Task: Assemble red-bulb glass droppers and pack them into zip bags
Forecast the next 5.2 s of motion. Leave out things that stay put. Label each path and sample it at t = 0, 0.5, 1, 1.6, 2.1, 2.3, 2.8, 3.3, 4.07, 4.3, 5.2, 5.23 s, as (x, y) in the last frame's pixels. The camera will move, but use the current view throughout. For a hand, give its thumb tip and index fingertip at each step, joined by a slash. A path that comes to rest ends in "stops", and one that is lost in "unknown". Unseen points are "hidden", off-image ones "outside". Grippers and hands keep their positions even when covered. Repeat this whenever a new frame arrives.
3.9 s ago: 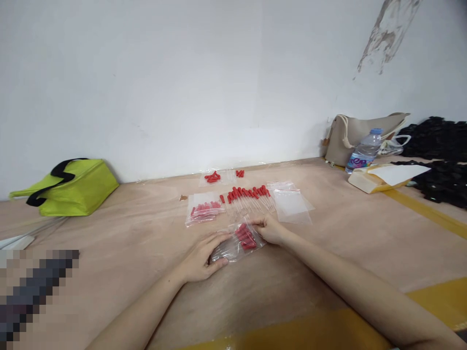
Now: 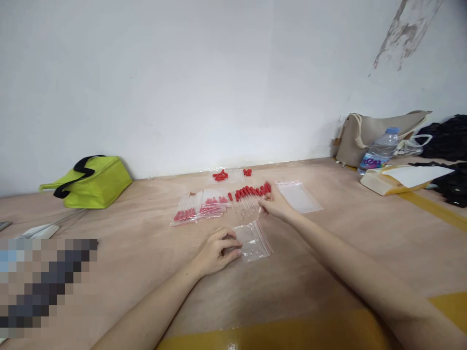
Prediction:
red-bulb glass dropper: hidden (275, 219) (259, 236) (248, 241) (244, 243) (246, 244) (246, 244) (246, 244) (246, 244) (246, 244) hidden hidden
red-bulb glass dropper: hidden hidden hidden hidden hidden hidden hidden (247, 198) (275, 217) (259, 229) (246, 244) (246, 244)
left hand: (241, 252)/(245, 245) (238, 255)/(244, 238) (238, 259)/(245, 236) (239, 257)/(239, 235) (233, 259)/(232, 247) (232, 259)/(226, 252) (233, 260)/(236, 242) (233, 261)/(237, 241) (235, 259)/(238, 233) (235, 258)/(238, 232) (236, 260)/(241, 238) (236, 260)/(242, 239)

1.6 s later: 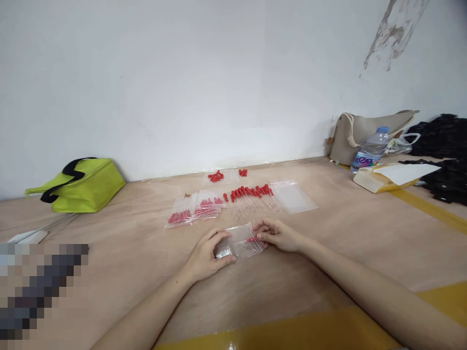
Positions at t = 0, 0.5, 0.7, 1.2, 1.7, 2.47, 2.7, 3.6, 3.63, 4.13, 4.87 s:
red-bulb glass dropper: hidden hidden hidden hidden (242, 199) (270, 218) (254, 230) (242, 245) (242, 245) hidden hidden
left hand: (234, 258)/(234, 236) (228, 261)/(227, 249) (228, 261)/(221, 254) (228, 262)/(231, 243) (229, 262)/(233, 242) (231, 261)/(233, 234) (231, 260)/(233, 234) (232, 262)/(237, 239) (232, 262)/(237, 240) stops
right hand: (258, 236)/(256, 234) (258, 248)/(256, 236) (257, 237)/(256, 227) (237, 205)/(239, 199) (240, 197)/(242, 190) (273, 212)/(275, 209) (262, 229)/(263, 223) (258, 223)/(261, 232) (258, 221)/(261, 228) (236, 210)/(241, 208) (274, 218)/(269, 210)

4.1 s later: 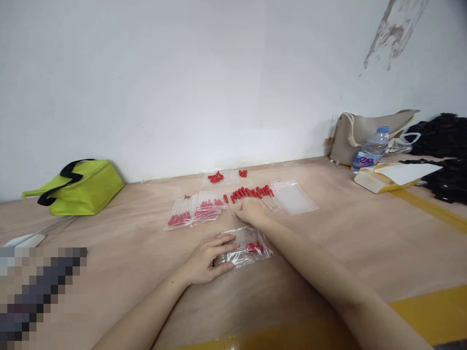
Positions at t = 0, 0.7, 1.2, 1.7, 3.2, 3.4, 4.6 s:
red-bulb glass dropper: hidden (265, 211) (281, 212) (287, 215) (244, 244) stops
right hand: (236, 211)/(242, 210) (275, 220)/(270, 212) (282, 208)/(278, 211) (286, 209)/(294, 198) (257, 239)/(259, 244) (261, 234)/(256, 238) (259, 207)/(260, 186)

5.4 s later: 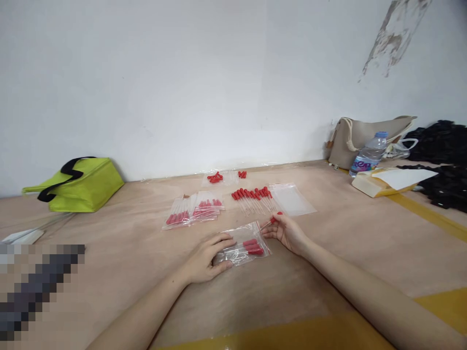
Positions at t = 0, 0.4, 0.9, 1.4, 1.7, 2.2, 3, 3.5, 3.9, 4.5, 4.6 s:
red-bulb glass dropper: (268, 225) (259, 229) (242, 241) (240, 241) (240, 241) (240, 241) (240, 241) hidden hidden hidden hidden
red-bulb glass dropper: hidden hidden hidden hidden hidden (260, 200) (273, 215) (254, 228) (241, 236) (237, 234) (237, 234)
right hand: (271, 216)/(273, 219) (264, 226)/(270, 222) (256, 233)/(259, 232) (267, 216)/(266, 216) (261, 205)/(262, 207) (259, 200)/(261, 203) (269, 214)/(280, 203) (261, 227)/(264, 222) (254, 232)/(255, 228) (257, 222)/(259, 222) (258, 224)/(261, 222)

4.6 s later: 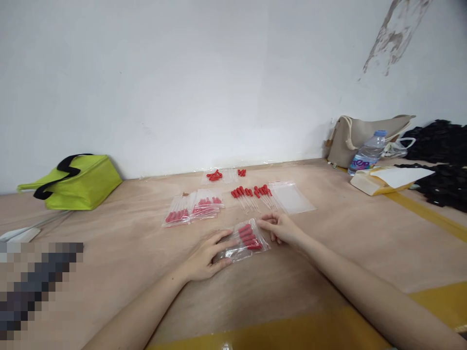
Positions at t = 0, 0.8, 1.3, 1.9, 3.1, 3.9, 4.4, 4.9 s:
clear zip bag: (242, 240) (246, 218) (228, 232) (208, 201) stops
clear zip bag: (291, 197) (291, 197) (291, 197) (287, 198) (244, 236) (235, 254) (236, 249) (239, 248)
red-bulb glass dropper: hidden hidden hidden hidden hidden (272, 197) (274, 198) (269, 219)
left hand: (231, 260)/(240, 242) (219, 234)/(209, 212) (231, 235)/(230, 227) (219, 197)/(218, 190) (245, 226)/(243, 221) (240, 273)/(245, 248) (241, 260)/(243, 249) (231, 257)/(236, 240)
right hand: (257, 222)/(260, 220) (265, 211)/(259, 209) (245, 245)/(240, 244) (291, 193)/(301, 190) (258, 230)/(263, 227) (269, 199)/(272, 194) (270, 199)/(280, 183) (266, 215)/(273, 203)

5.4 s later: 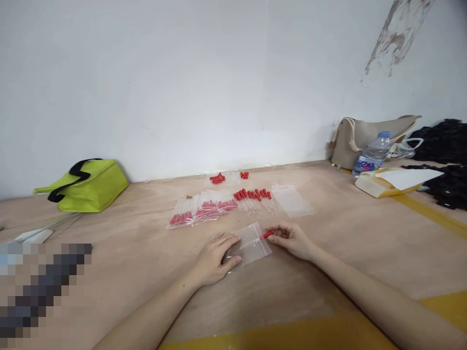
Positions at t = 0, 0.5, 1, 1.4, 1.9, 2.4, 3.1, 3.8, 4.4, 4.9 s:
clear zip bag: (244, 246) (244, 248) (254, 238) (254, 242) stops
red-bulb glass dropper: (259, 239) (248, 248) (254, 243) (252, 246) stops
red-bulb glass dropper: hidden hidden hidden (276, 197) (280, 200) (279, 218) (253, 245) stops
red-bulb glass dropper: hidden hidden hidden hidden hidden hidden hidden (276, 198) (279, 222) (277, 227)
right hand: (270, 238)/(266, 231) (264, 249)/(264, 244) (272, 233)/(268, 237) (271, 201)/(272, 195) (278, 199)/(280, 188) (281, 214)/(283, 210) (266, 234)/(273, 245) (270, 198)/(271, 192) (281, 214)/(288, 209) (281, 218)/(285, 217)

